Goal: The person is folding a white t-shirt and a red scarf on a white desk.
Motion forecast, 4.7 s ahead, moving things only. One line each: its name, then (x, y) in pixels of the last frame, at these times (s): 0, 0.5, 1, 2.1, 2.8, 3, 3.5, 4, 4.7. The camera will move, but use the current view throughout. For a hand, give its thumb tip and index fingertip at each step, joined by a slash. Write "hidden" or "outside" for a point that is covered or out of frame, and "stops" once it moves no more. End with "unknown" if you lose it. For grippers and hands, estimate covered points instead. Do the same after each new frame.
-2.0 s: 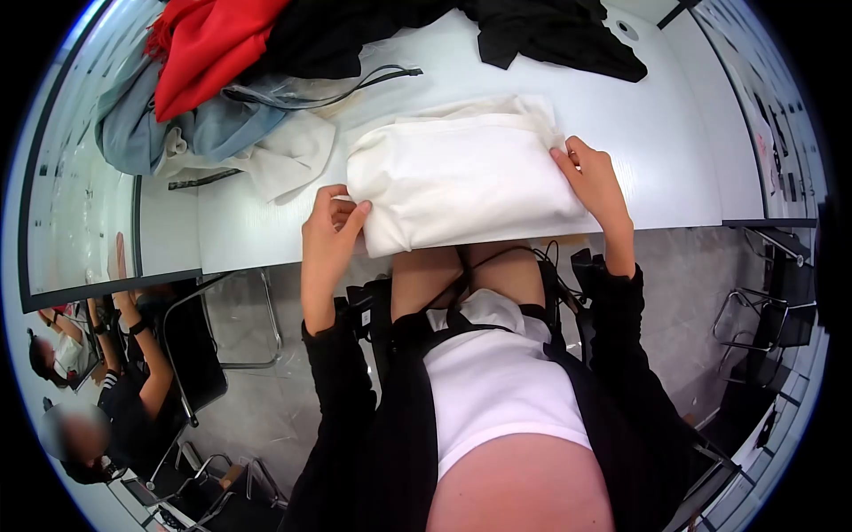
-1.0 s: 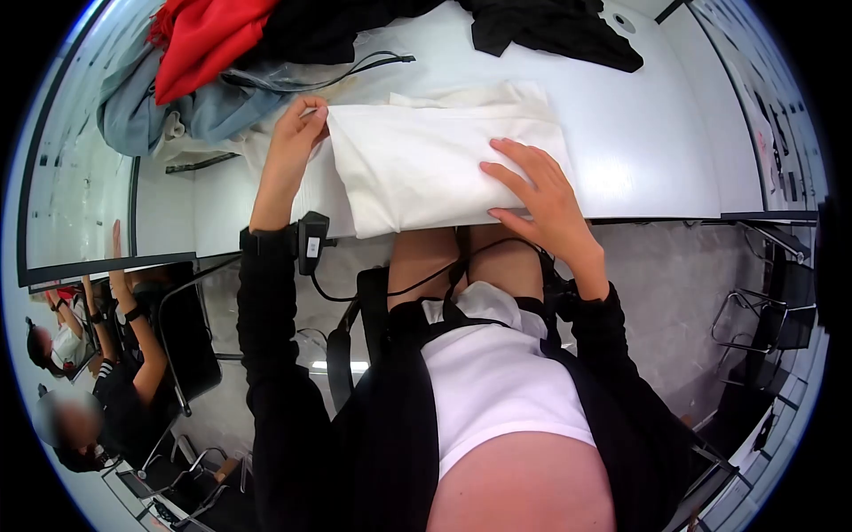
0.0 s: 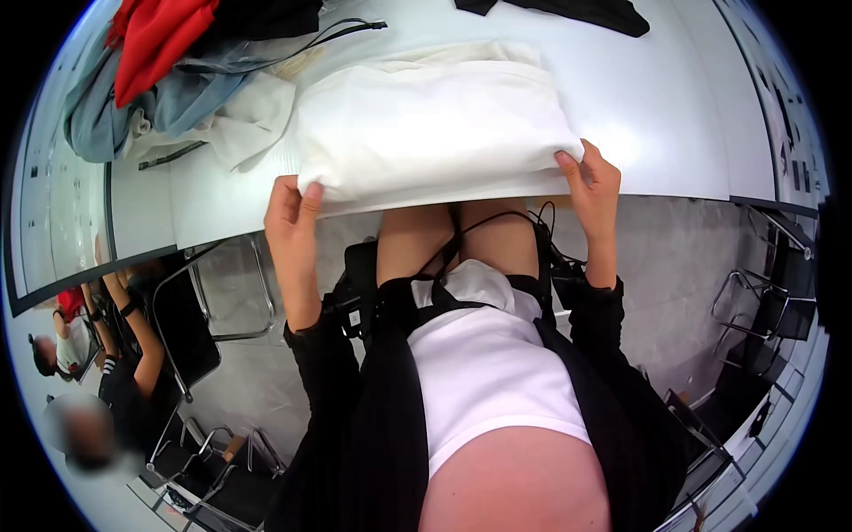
white t-shirt: (437, 126) (434, 118) (419, 110) (426, 110) (430, 114) (436, 116) (426, 109) (446, 95) (541, 100)
left hand: (322, 181)/(320, 186) (339, 168)/(331, 141) (383, 135)/(372, 89) (330, 135)/(336, 93) (330, 127)/(320, 118) (348, 150)/(331, 121) (303, 141)/(318, 113) (409, 109)/(384, 80) (499, 183)/(547, 154)
right hand: (555, 156)/(565, 157) (567, 144)/(582, 119) (464, 150)/(463, 84) (529, 118)/(509, 80) (558, 118)/(548, 89) (559, 117)/(563, 95) (525, 152)/(551, 108) (532, 156)/(530, 115) (586, 115)/(591, 82)

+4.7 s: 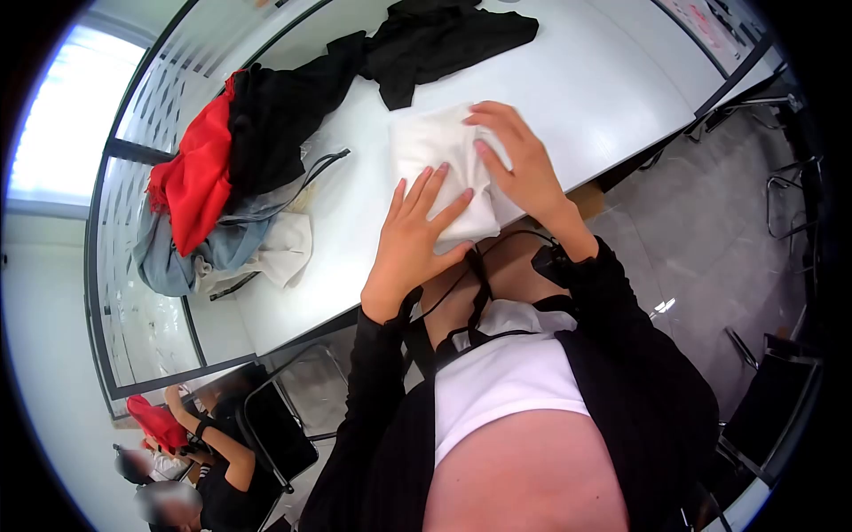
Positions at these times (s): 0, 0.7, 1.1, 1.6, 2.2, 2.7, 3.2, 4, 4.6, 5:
white t-shirt: (446, 160) (450, 188) (460, 219) (457, 210) (325, 122) (55, 335) hidden hidden hidden hidden
red fringed scarf: (194, 170) (194, 170) (194, 170) (194, 170) (194, 170) (194, 170) (188, 163) (451, 139) (480, 125) (473, 126)
left hand: (453, 231)/(472, 193) (451, 249)/(467, 212) (441, 269)/(447, 239) (428, 265)/(452, 230) (262, 159)/(256, 140) (192, 170)/(176, 170) (188, 149)/(191, 146) (420, 142)/(402, 106) (363, 91)/(364, 102) (366, 95)/(379, 100)
right hand: (483, 149)/(470, 123) (481, 157)/(476, 152) (512, 161)/(503, 167) (506, 171)/(504, 169) (505, 169)/(503, 169) (504, 168)/(504, 171) (501, 165)/(502, 169) (508, 152)/(514, 144) (584, 56)/(595, 54) (452, 144)/(461, 117)

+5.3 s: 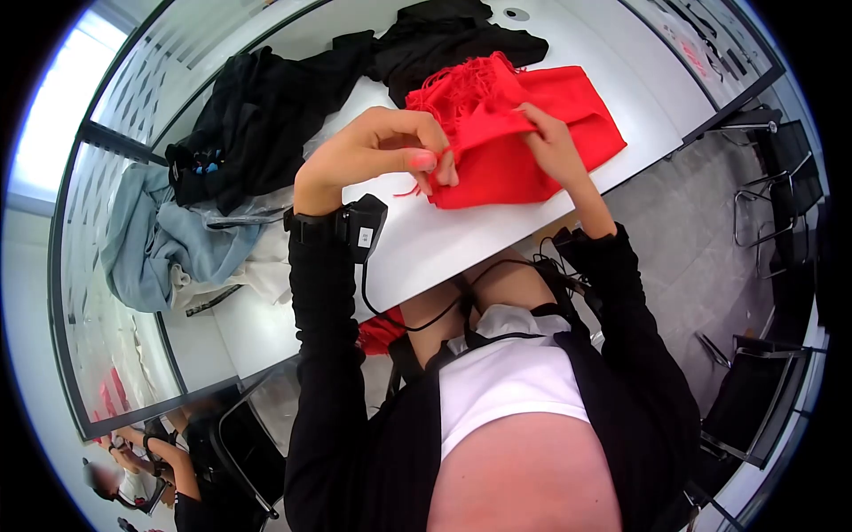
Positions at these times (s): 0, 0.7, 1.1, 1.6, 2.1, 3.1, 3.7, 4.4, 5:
red fringed scarf: (513, 136) (513, 146) (460, 124) (448, 141) (463, 151) (417, 164) (476, 146) (417, 123) (430, 182)
left hand: (437, 143)/(433, 154) (436, 143)/(428, 133) (281, 105)/(271, 108) (157, 194)/(157, 200) (200, 134)/(188, 130) (195, 150)/(161, 147) (404, 130)/(400, 128) (159, 179)/(167, 171) (179, 179)/(172, 168)
right hand: (520, 125)/(511, 109) (543, 214)/(522, 201) (565, 165)/(559, 147) (660, 83)/(658, 74) (603, 127)/(601, 95) (628, 79)/(636, 66) (567, 158)/(570, 143) (650, 104)/(648, 111) (653, 102)/(647, 92)

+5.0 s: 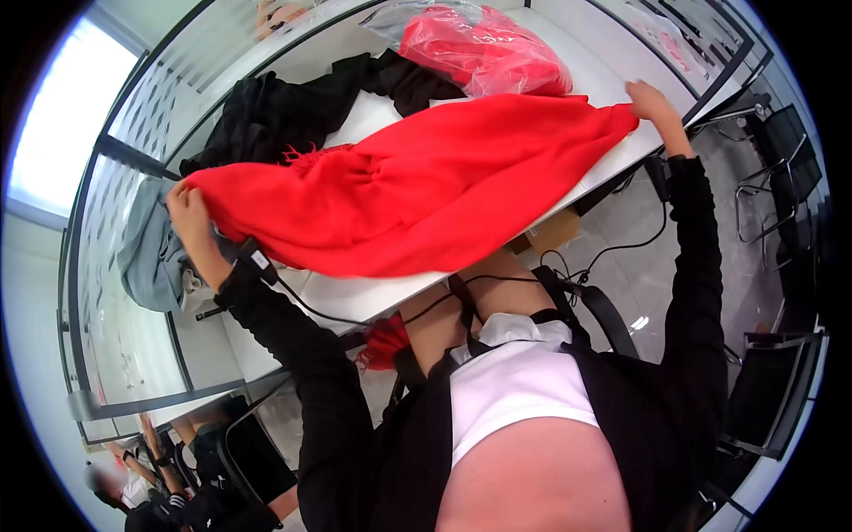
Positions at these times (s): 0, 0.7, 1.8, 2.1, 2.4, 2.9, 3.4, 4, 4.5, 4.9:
red fringed scarf: (413, 184) (401, 176) (395, 184) (411, 184) (412, 191) (414, 208) (434, 199) (438, 203) (433, 183) (425, 185)
left hand: (193, 189)/(187, 179) (188, 176)/(178, 178) (340, 269)/(338, 264) (403, 270)/(399, 262) (406, 309)/(412, 286) (282, 314)/(262, 307) (262, 334)/(251, 313) (236, 357)/(210, 354) (198, 353)/(174, 343) (172, 319)/(139, 322)
right hand: (633, 99)/(627, 91) (517, 51)/(514, 46) (509, 206)/(496, 187) (439, 245)/(428, 259) (445, 260)/(431, 258) (480, 225)/(471, 228) (553, 186)/(523, 187) (611, 150)/(596, 146) (649, 107)/(641, 106) (642, 79)/(635, 76)

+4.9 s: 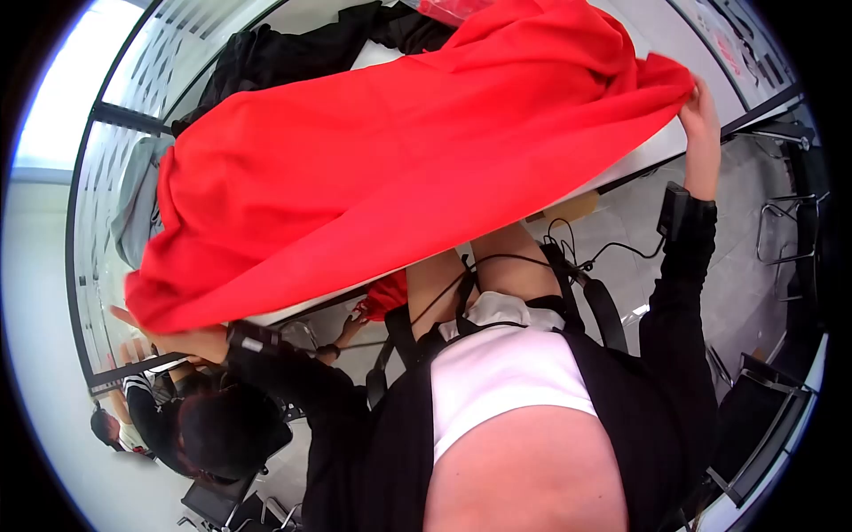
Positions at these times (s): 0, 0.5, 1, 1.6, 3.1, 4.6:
red fringed scarf: (406, 166) (430, 143) (446, 142) (454, 142) (454, 148) (398, 173)
left hand: (152, 298)/(125, 300) (425, 253)/(429, 204) (438, 206)/(441, 186) (485, 201)/(488, 178) (295, 230)/(293, 221) (265, 268)/(266, 264)
right hand: (690, 71)/(682, 65) (505, 218)/(508, 206) (573, 183)/(553, 171) (540, 179)/(512, 165) (710, 142)/(698, 116) (686, 83)/(681, 55)

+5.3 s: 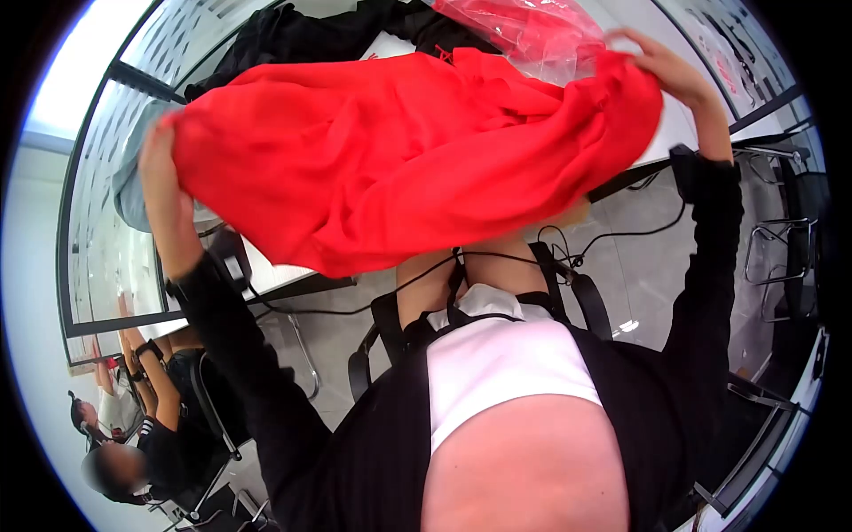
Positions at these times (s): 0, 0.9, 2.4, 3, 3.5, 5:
red fringed scarf: (406, 160) (404, 134) (394, 140) (433, 125) (413, 125) (417, 130)
left hand: (167, 121)/(175, 114) (326, 188)/(317, 171) (324, 145)/(312, 126) (390, 20)/(394, 15) (394, 53)/(385, 47) (405, 54)/(404, 59)
right hand: (631, 66)/(613, 47) (482, 54)/(477, 43) (419, 55)/(411, 60) (438, 52)/(429, 42) (429, 73)/(423, 66) (441, 46)/(446, 39)

